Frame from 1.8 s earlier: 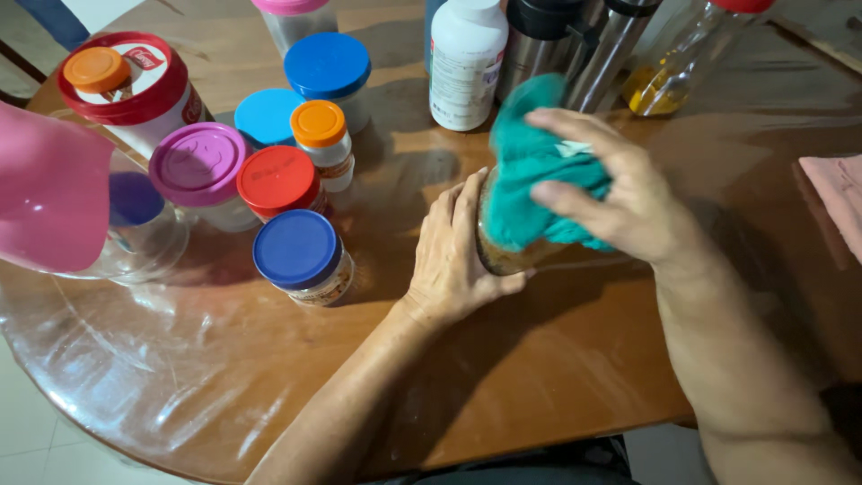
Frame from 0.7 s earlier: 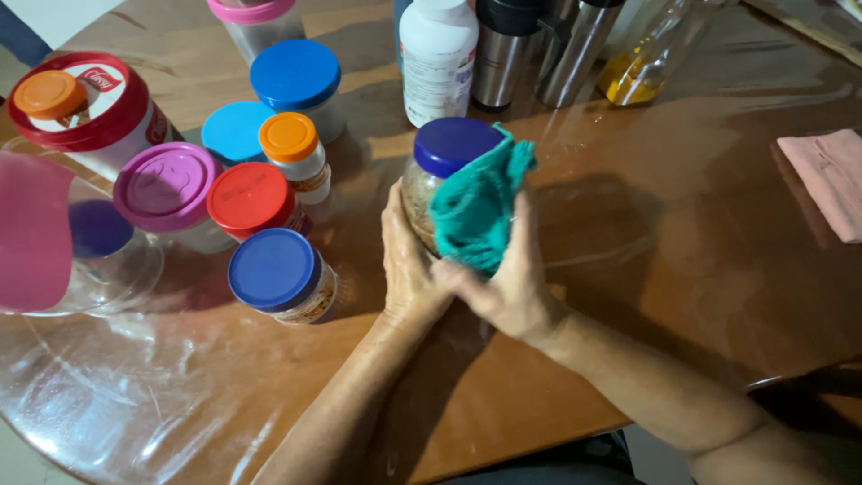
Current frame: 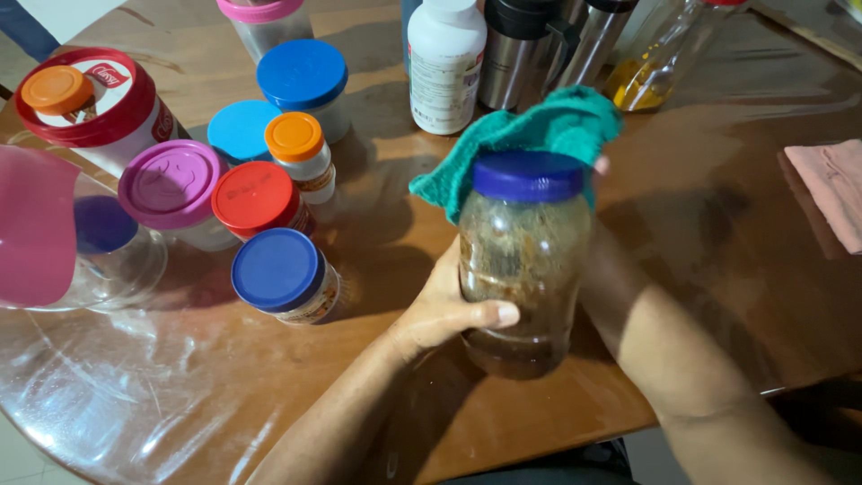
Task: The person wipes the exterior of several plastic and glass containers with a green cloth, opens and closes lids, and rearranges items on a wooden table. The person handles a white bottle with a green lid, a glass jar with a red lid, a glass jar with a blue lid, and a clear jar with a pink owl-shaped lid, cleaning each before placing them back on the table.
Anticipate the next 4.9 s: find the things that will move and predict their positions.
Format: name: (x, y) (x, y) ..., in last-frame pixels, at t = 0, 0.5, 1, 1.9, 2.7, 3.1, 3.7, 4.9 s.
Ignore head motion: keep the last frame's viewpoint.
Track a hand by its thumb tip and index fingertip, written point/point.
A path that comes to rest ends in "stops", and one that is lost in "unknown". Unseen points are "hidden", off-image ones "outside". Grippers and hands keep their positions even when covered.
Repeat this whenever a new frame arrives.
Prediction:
glass jar with brown residue: (523, 269) (399, 187) (397, 187) (476, 202) (511, 220) (532, 215) (533, 220) (451, 188)
dark blue screw lid: (528, 175) (376, 123) (376, 125) (495, 160) (557, 216) (577, 189) (588, 199) (539, 249)
green cloth: (525, 135) (472, 219) (490, 274) (575, 253) stops
left hand: (512, 311)/(504, 212) (447, 220)/(387, 186) (454, 230)/(342, 167) (486, 252)/(430, 163) (509, 280)/(478, 166) (521, 277)/(492, 165) (522, 280)/(497, 169) (485, 240)/(525, 230)
right hand: (536, 165)/(486, 147) (475, 240)/(473, 186) (500, 216)/(464, 228) (476, 161)/(485, 120) (598, 198)/(570, 178) (557, 168)/(562, 140) (563, 181)/(555, 148) (547, 282)/(577, 250)

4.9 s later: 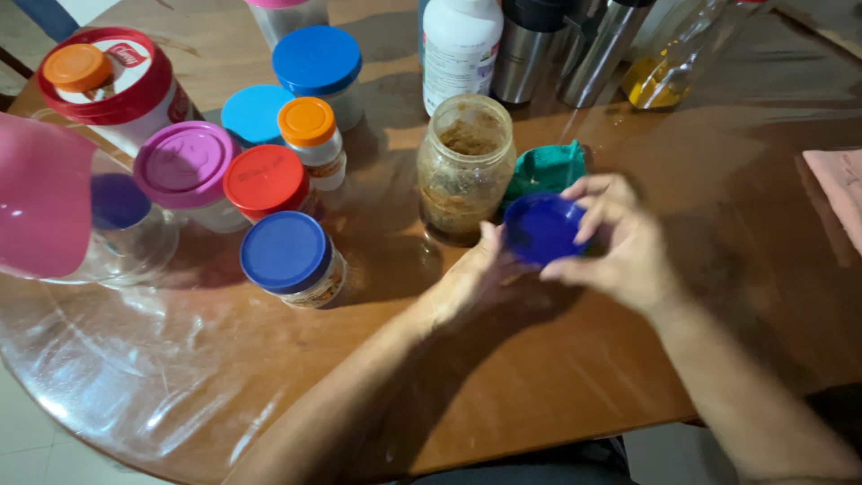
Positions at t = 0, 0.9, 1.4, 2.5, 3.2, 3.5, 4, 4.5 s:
glass jar with brown residue: (463, 172) (463, 172) (463, 172) (485, 162) (453, 143) (454, 146) (485, 135) (461, 95)
dark blue screw lid: (545, 229) (517, 246) (540, 234) (542, 261) stops
green cloth: (545, 171) (597, 185) (600, 304) (529, 165) (508, 148) (507, 178) (525, 247) (537, 165)
left hand: (491, 224)/(531, 217) (497, 204)/(532, 207) (575, 239)/(564, 179) (511, 216)/(440, 111) (493, 181)/(413, 109) (490, 184)/(416, 109) (474, 177)/(453, 57) (523, 145)/(414, 81)
right hand: (551, 269)/(583, 238) (585, 175)/(591, 147) (582, 252)/(554, 225) (558, 105)/(517, 94) (533, 125)/(507, 105) (528, 165)/(511, 133) (533, 133)/(479, 131) (573, 137)/(532, 113)

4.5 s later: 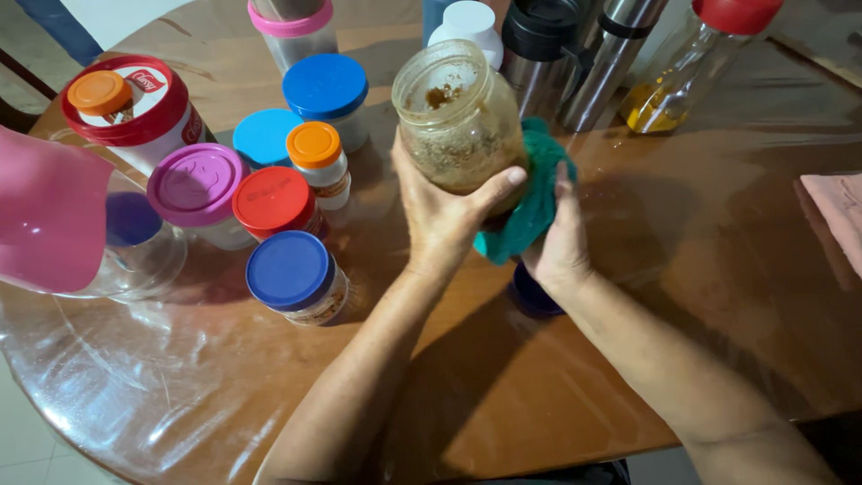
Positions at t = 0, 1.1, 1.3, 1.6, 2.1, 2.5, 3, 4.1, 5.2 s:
glass jar with brown residue: (461, 128) (466, 154) (495, 200) (488, 218) (503, 241) (485, 226) (463, 218) (469, 222) (476, 221)
dark blue screw lid: (536, 292) (536, 292) (536, 292) (552, 281) (611, 193) (483, 207) (387, 203) (457, 184) (471, 185)
green cloth: (532, 195) (584, 188) (571, 194) (584, 191) stops
left hand: (519, 175)/(416, 114) (500, 220)/(429, 124) (503, 258)/(449, 150) (482, 268)/(452, 171) (487, 285)/(473, 189) (506, 281)/(455, 173) (489, 266)/(438, 171) (493, 269)/(440, 169) (491, 271)/(449, 167)
right hand: (568, 167)/(530, 142) (568, 166)/(570, 145) (551, 224)/(556, 169) (535, 318)/(504, 255) (589, 210)/(607, 170) (537, 224)/(540, 193) (485, 223)/(461, 162) (523, 236)/(519, 155) (510, 223)/(476, 124)

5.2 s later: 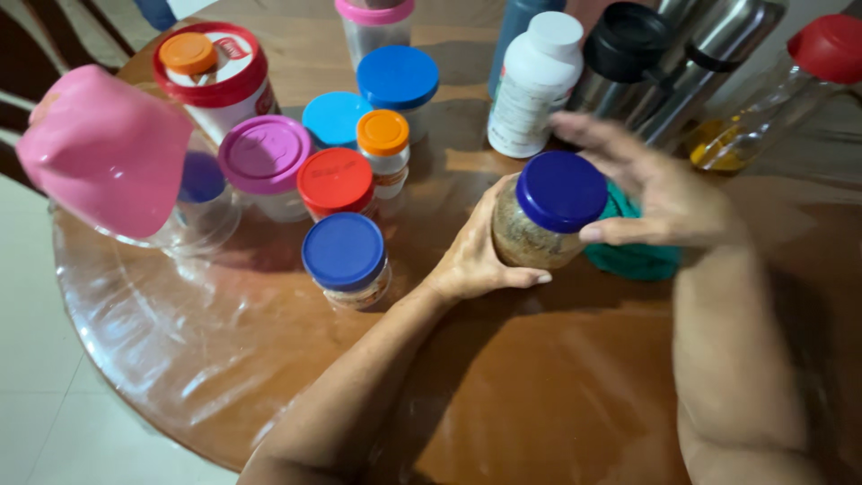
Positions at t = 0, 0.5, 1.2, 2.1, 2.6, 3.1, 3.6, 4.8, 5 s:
glass jar with brown residue: (535, 229) (528, 224) (540, 220) (776, 182) (784, 183) stops
dark blue screw lid: (562, 190) (575, 183) (593, 175) outside outside stops
green cloth: (630, 245) (630, 245) (630, 245) (683, 208) (675, 206) (656, 208) (622, 225) (450, 265) (450, 265)
left hand: (546, 280)/(519, 171) (553, 277)/(520, 168) (594, 268)/(546, 158) (661, 266)/(675, 213) (640, 258)/(667, 215) (620, 257)/(657, 216) (591, 267)/(632, 237) (346, 186)/(344, 144) (325, 162)/(306, 120)
right hand: (585, 234)/(565, 132) (544, 234)/(560, 131) (560, 187)/(582, 142) (839, 131)/outside (824, 150)/outside (826, 144)/outside (843, 125)/outside (453, 148)/(453, 142) (449, 67)/(459, 61)

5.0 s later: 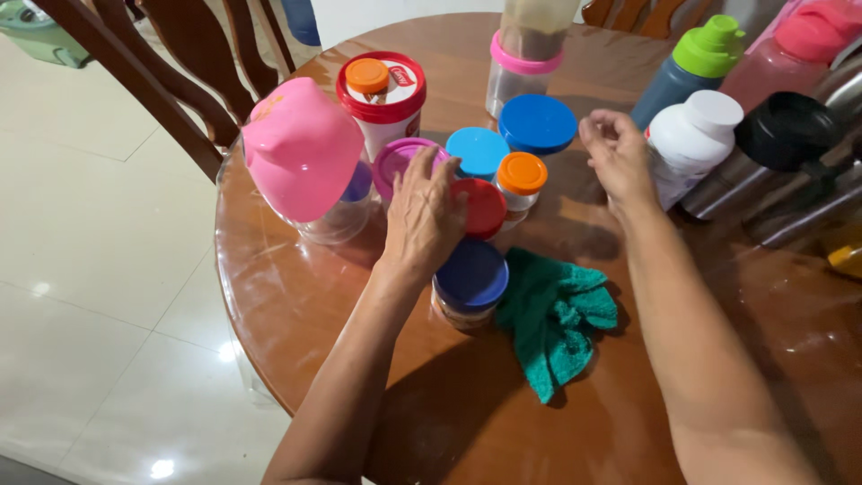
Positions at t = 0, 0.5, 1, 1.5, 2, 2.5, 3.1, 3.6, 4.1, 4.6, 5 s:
green cloth: (555, 317) (555, 317) (555, 317) (555, 317) (555, 317) (555, 317) (555, 317) (555, 317) (555, 317) (555, 317) (552, 369)
large clear plastic jar: (330, 202) (330, 202) (330, 202) (323, 205) (301, 201) (488, 265) (625, 361) (650, 317) (675, 294) (712, 295) (738, 282)
pink owl-shaped lid: (302, 148) (302, 148) (302, 148) (283, 142) (253, 142) (434, 161) (718, 332) (741, 324) (790, 309) (843, 320) outside
left hand: (463, 197)/(458, 159) (467, 199)/(446, 161) (422, 170)/(393, 128) (344, 175)/(207, 162) (310, 174)/(163, 147) (465, 287)/(351, 146) (699, 382)/(676, 220) (653, 391)/(616, 249) (614, 255)/(593, 215) (661, 360)/(633, 244) (587, 388)/(586, 359)
right hand: (586, 128)/(592, 123) (549, 117)/(555, 103) (544, 125)/(552, 112) (566, 117)/(570, 110) (549, 300)/(554, 250) (622, 308)/(602, 267) (773, 432)/(744, 244) (814, 315)/(739, 269) (824, 364)/(855, 263) outside outside

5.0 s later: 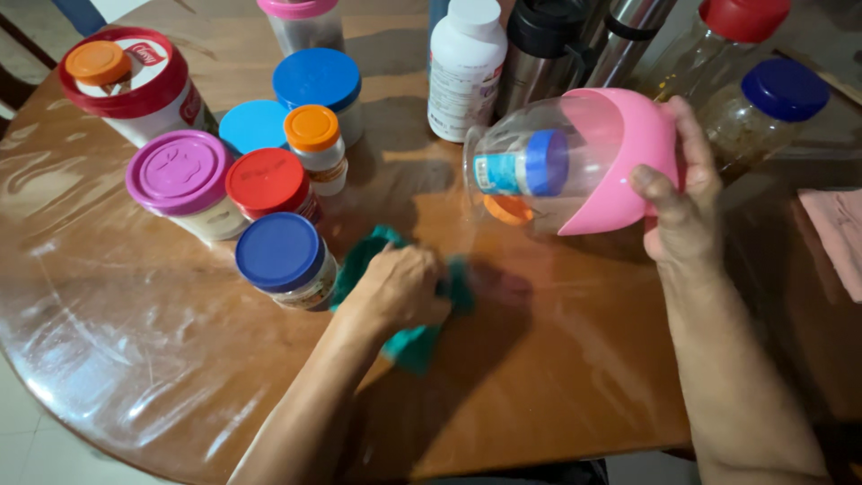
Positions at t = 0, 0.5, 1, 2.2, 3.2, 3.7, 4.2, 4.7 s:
green cloth: (401, 299) (422, 345) stops
large clear plastic jar: (539, 164) (485, 208) (475, 231) (472, 180) (480, 203) (471, 191) (461, 185) (436, 169)
pink owl-shaped lid: (622, 159) (561, 197) (556, 220) (621, 258) (549, 326) stops
small translucent plastic bottle: hidden hidden hidden (496, 165) (507, 192) (502, 185) (489, 171) (573, 90)
left hand: (441, 304)/(438, 279) (457, 237)/(410, 154) (415, 185)/(450, 194) (362, 173)/(405, 161) (415, 198)/(391, 153) (395, 187)/(385, 159) (374, 183)/(384, 165) (350, 187)/(356, 164)
right hand: (640, 174)/(662, 101) (594, 200)/(598, 142) (567, 306)/(613, 161) (648, 305)/(618, 205) (542, 222)/(537, 201) (530, 203)/(522, 182) (524, 173)/(513, 165) (621, 93)/(626, 97)

